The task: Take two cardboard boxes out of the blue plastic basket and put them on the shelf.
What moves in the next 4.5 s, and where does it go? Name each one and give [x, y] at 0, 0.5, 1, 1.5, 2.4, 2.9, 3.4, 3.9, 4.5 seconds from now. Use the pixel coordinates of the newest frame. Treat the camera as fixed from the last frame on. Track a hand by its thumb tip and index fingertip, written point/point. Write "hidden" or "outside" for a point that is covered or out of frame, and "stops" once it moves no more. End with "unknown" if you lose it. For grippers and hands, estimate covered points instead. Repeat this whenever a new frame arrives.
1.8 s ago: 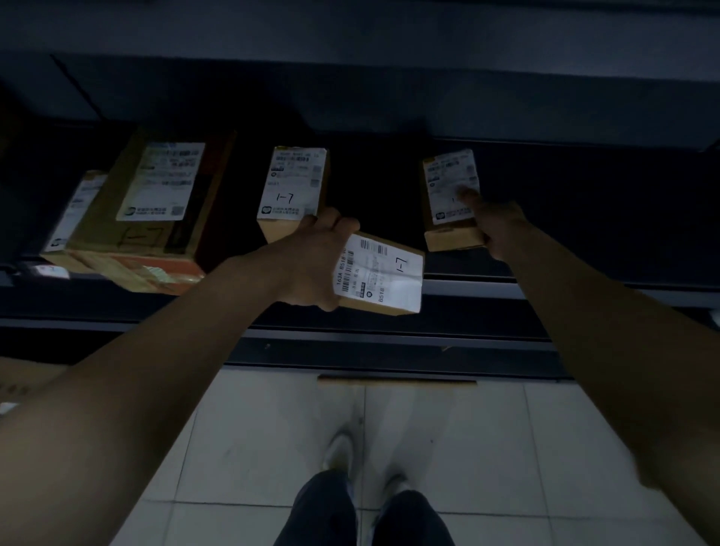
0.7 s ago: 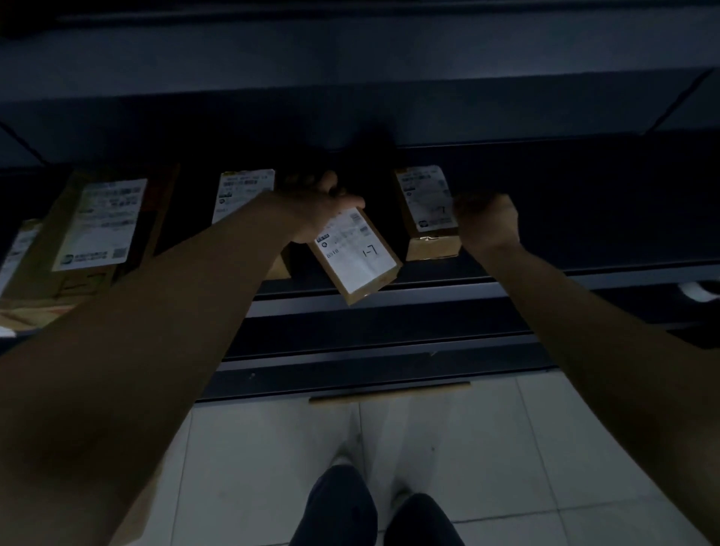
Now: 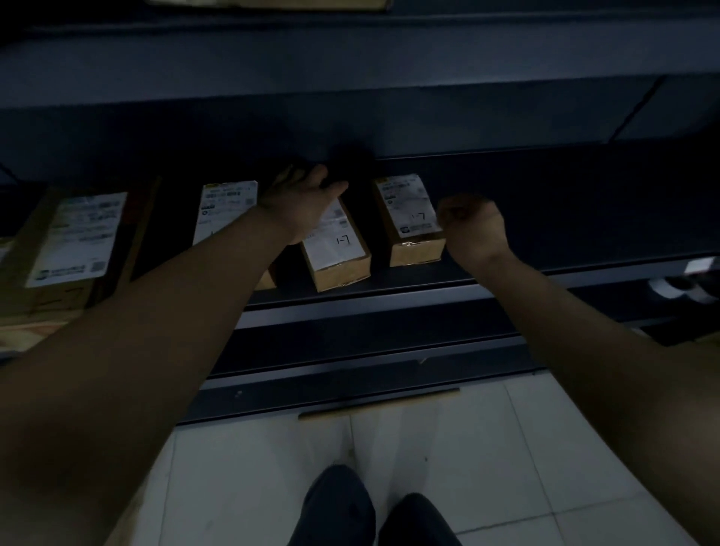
small cardboard box marked 1-7: [334, 244] [371, 304] [371, 304] hidden hidden hidden hidden hidden hidden
left hand: [319, 219]/[344, 175] [367, 216]/[392, 191] unknown
right hand: [445, 211]/[435, 212] [490, 230]/[481, 195] outside unknown

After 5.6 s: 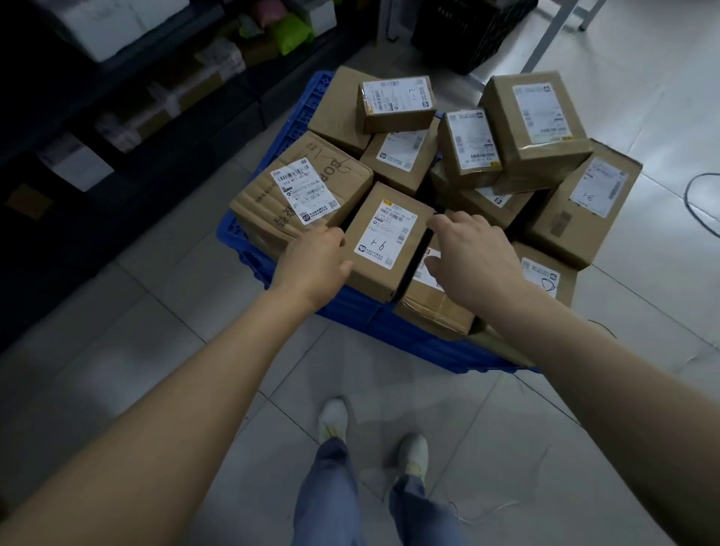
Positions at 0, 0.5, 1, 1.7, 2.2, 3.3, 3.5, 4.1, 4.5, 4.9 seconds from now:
plain cardboard box with 1-6 on its label: [385, 240] [385, 240] [384, 240] [391, 242] [396, 240] [386, 241] [381, 244] [379, 242] [415, 180] [453, 8]
taped brown cardboard box marked 1-6: [433, 292] [433, 292] [433, 292] [453, 276] [455, 277] [445, 277] [442, 276] [450, 259] [515, 195] [611, 60]
left hand: [350, 255]/[342, 240] [375, 266]/[353, 240] [383, 268]/[339, 238] [389, 261]/[364, 262] [381, 253]/[376, 257] [366, 250]/[365, 254] [361, 253]/[362, 255] [362, 251]/[365, 253] [395, 203]/[399, 205] [429, 52]/[415, 76]
right hand: [432, 251]/[429, 223] [444, 273]/[445, 246] [481, 297]/[480, 278] [473, 299]/[479, 282] [473, 297]/[479, 283] [453, 292]/[459, 297] [450, 289]/[451, 292] [455, 272]/[461, 276] [529, 215]/[563, 216] [690, 98]/[711, 82]

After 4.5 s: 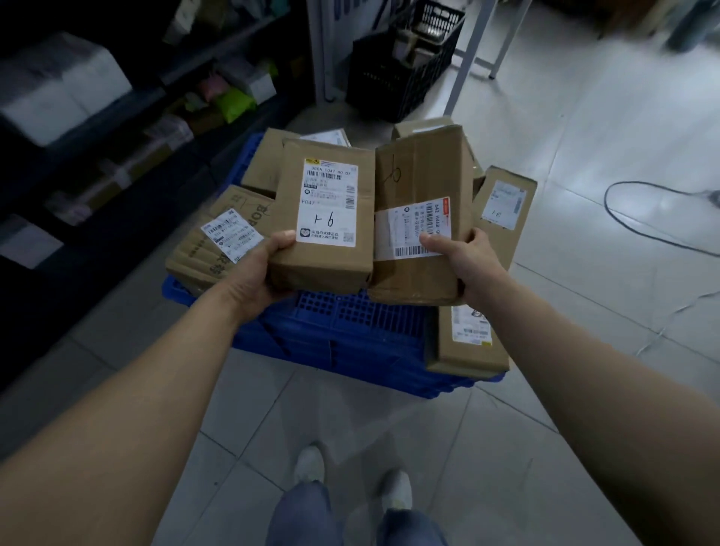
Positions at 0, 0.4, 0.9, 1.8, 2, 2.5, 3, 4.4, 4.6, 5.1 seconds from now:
plain cardboard box with 1-6 on its label: [324, 214] [290, 64] outside hidden hidden hidden hidden hidden hidden hidden
taped brown cardboard box marked 1-6: [421, 217] [460, 89] outside hidden hidden hidden hidden hidden hidden hidden
left hand: [299, 236]/[307, 237] [239, 116]/[259, 132] outside unknown
right hand: [416, 231]/[457, 229] [468, 127]/[505, 112] [324, 16]/[348, 16] unknown

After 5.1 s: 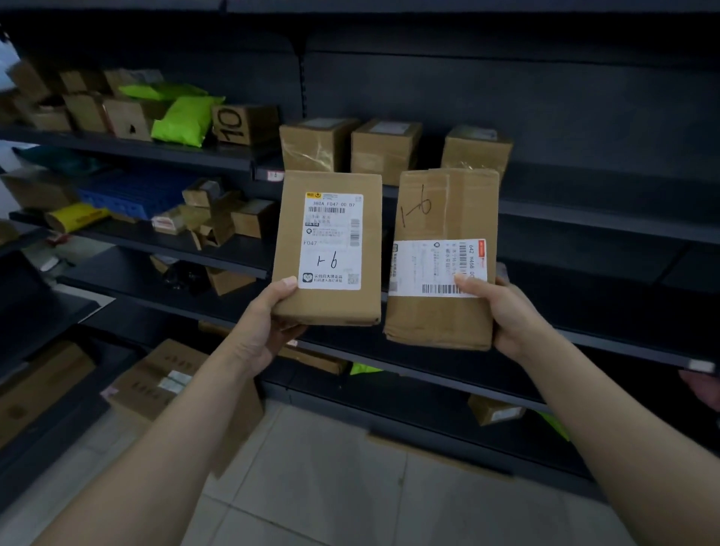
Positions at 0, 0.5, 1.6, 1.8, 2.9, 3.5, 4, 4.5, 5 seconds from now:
plain cardboard box with 1-6 on its label: [328, 248] [460, 206] [630, 148] [627, 139] [579, 154] [570, 157] [570, 158] [584, 155] [584, 155]
taped brown cardboard box marked 1-6: [442, 258] [568, 228] outside outside [680, 157] [665, 173] [658, 180] [665, 179] [665, 179]
left hand: [298, 280]/[307, 280] [427, 234]/[430, 232] [596, 167]/[593, 175] [593, 153]/[590, 163] [570, 134]/[546, 154] [557, 135]/[534, 156] [556, 136]/[530, 155] [594, 134]/[545, 139] [710, 117]/[703, 105]
right hand: [452, 278]/[459, 268] [578, 248]/[582, 242] outside outside [692, 147]/[681, 157] [681, 151]/[676, 164] [688, 165]/[681, 173] [696, 141]/[694, 135] outside

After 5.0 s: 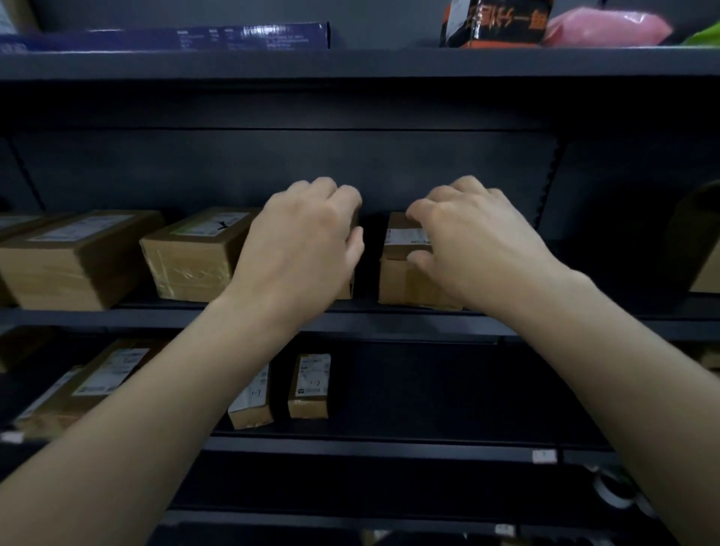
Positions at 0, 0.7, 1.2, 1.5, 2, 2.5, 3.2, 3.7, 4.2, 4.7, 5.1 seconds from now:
left hand: [357, 220]/[351, 201] [416, 258]/[419, 234] outside unknown
right hand: [403, 238]/[405, 205] [491, 285]/[491, 245] outside unknown

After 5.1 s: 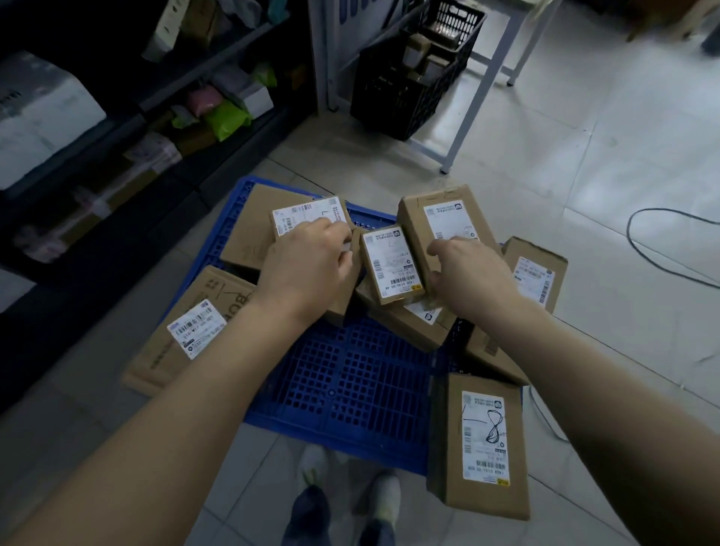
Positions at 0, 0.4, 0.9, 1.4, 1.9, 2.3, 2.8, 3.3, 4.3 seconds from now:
small cardboard box with white and yellow label: [391, 265] [391, 265] [389, 261] [388, 264] [359, 270] [352, 274] [353, 269] [358, 274] [363, 192]
left hand: [350, 239]/[347, 235] [364, 256]/[361, 249] [347, 267]/[345, 260] [329, 274]/[327, 268] [326, 278]/[324, 274] [324, 278]/[323, 275] [322, 271]/[320, 269] [311, 260]/[307, 253] [308, 243]/[301, 193]
right hand: [437, 265]/[432, 254] [424, 272]/[423, 266] [390, 289]/[406, 264] [382, 283]/[412, 258] [382, 280]/[385, 272] [374, 286]/[356, 233] [366, 293]/[368, 239] [362, 299]/[372, 249] [361, 213]/[379, 188]

